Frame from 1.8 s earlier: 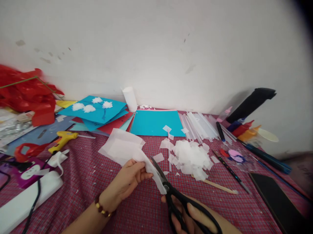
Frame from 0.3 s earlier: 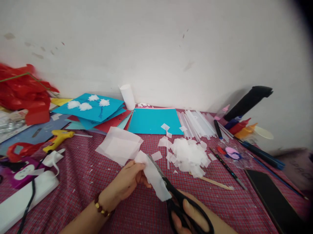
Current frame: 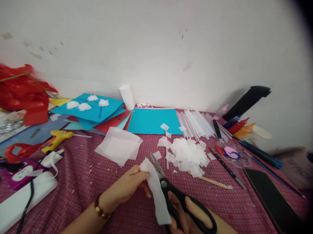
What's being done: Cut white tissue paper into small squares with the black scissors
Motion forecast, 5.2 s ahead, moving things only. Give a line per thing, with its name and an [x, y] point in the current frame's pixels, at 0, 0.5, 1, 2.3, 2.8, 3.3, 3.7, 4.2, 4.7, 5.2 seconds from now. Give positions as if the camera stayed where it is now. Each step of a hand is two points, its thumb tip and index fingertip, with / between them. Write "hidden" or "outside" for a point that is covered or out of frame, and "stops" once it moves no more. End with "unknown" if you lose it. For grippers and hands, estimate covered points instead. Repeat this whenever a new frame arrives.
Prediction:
black scissors: [170, 190] [170, 189] [173, 193] [204, 173] [200, 176] [198, 175] [201, 170] [201, 172] [199, 177] [201, 178]
white tissue paper strip: [156, 189] [151, 181] [137, 185] [175, 153] [171, 153] [173, 154] [169, 154] [163, 147] stops
left hand: [151, 175]/[152, 181] [153, 170]/[154, 172] [150, 174]/[151, 170] [178, 151]/[178, 148] [174, 157]/[180, 145] [175, 160]/[184, 152] [174, 156]/[175, 151] [168, 141]/[165, 144] stops
right hand: [185, 196]/[161, 202] [186, 199]/[162, 202] [185, 209]/[169, 204] [215, 183]/[197, 184] [215, 191]/[194, 188] [214, 185]/[190, 184] [209, 178]/[192, 177] [216, 182]/[194, 180] [215, 190]/[191, 184] [218, 192]/[193, 185]

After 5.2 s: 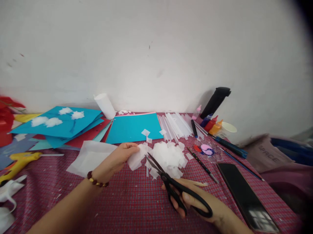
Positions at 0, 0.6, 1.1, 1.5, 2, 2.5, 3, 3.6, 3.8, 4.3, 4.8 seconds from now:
black scissors: [172, 183] [167, 195] [164, 202] [164, 201] [162, 200] [162, 199] [163, 207] [174, 194] [172, 184] [173, 177] [171, 182]
white tissue paper strip: [137, 157] [129, 172] [124, 178] [122, 178] [124, 183] [125, 181] [132, 185] [144, 172] [146, 166] [145, 156] [142, 148]
left hand: [142, 148]/[140, 151] [133, 160]/[132, 164] [129, 167]/[129, 173] [127, 168]/[127, 174] [130, 173]/[130, 178] [129, 176]/[133, 175] [133, 187]/[139, 176] [148, 173]/[152, 163] [151, 166]/[154, 157] [149, 153]/[149, 140] [143, 147]/[144, 135]
right hand: [184, 196]/[166, 191] [180, 210]/[163, 206] [177, 217]/[159, 209] [177, 218]/[160, 209] [175, 216]/[159, 210] [176, 214]/[159, 211] [163, 232]/[156, 210] [176, 211]/[165, 197] [177, 198]/[168, 192] [181, 186]/[166, 185] [184, 194]/[167, 196]

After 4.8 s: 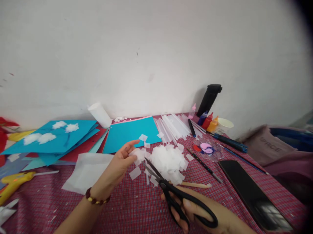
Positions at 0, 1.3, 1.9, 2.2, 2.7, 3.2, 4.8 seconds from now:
black scissors: [170, 190] [170, 186] [172, 181] [169, 189] [167, 192] [170, 198] [165, 190]
white tissue paper strip: [138, 156] [149, 164] [144, 158] [140, 151] [141, 171] [143, 173] [137, 176]
left hand: [139, 155]/[140, 142] [152, 162]/[147, 144] [146, 159]/[143, 144] [138, 153]/[135, 139] [144, 172]/[143, 160] [142, 170]/[140, 169] [136, 172]/[136, 170]
right hand: [185, 202]/[168, 205] [175, 198]/[167, 196] [180, 190]/[166, 191] [181, 199]/[165, 202] [176, 203]/[164, 205] [174, 212]/[164, 212] [170, 203]/[160, 202]

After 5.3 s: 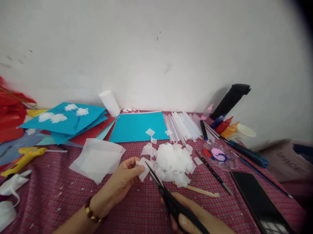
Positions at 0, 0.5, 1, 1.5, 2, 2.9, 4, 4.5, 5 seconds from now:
black scissors: [169, 198] [169, 200] [169, 200] [168, 200] [175, 189] [189, 193] [170, 224] [164, 217] outside
white tissue paper strip: [144, 169] [144, 175] [143, 172] [142, 174] [139, 164] [139, 184] hidden hidden hidden
white tissue paper strip: hidden hidden hidden hidden hidden hidden [102, 157] [99, 158] [80, 210]
left hand: [147, 167]/[141, 168] [150, 172]/[145, 175] [148, 169]/[145, 171] [147, 173]/[143, 174] [139, 159]/[139, 163] [138, 181]/[148, 164] [101, 178]/[111, 171] [96, 157]/[95, 159] [93, 219]/[100, 225]
right hand: [179, 222]/[165, 203] [176, 218]/[167, 212] [178, 220]/[163, 204] [174, 215]/[165, 211] [189, 200]/[170, 201] [198, 215]/[176, 190] outside/[163, 216] [183, 232]/[162, 209] outside/[180, 230]

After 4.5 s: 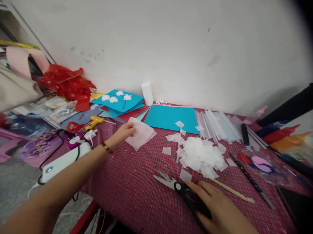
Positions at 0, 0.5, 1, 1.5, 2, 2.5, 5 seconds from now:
black scissors: [187, 192] [204, 215] [229, 233] [250, 231] [250, 231] [250, 231] outside
white tissue paper strip: [139, 133] [131, 158] [158, 187] [169, 196] [167, 211] [162, 206] [154, 133]
left hand: [137, 131]/[136, 132] [139, 167]/[142, 172] [168, 210]/[172, 216] [183, 218]/[187, 228] [145, 208]/[156, 211] [141, 200]/[142, 201] [156, 142]/[157, 137]
right hand: [204, 211]/[186, 186] outside/[203, 206] outside/[232, 223] outside/[196, 204] outside/[183, 231] [187, 222]/[187, 232] outside/[248, 221]

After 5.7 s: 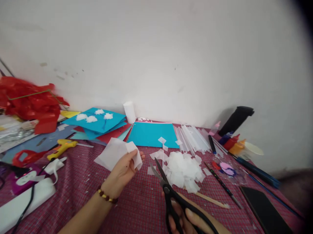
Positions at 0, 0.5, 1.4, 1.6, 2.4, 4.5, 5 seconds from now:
white tissue paper strip: [134, 155] [137, 157] [148, 164] [148, 164] [157, 175] hidden [161, 183]
left hand: [139, 152]/[138, 150] [140, 153]/[139, 152] [152, 167]/[151, 161] [152, 168]/[152, 157] [160, 177]/[162, 171] unknown

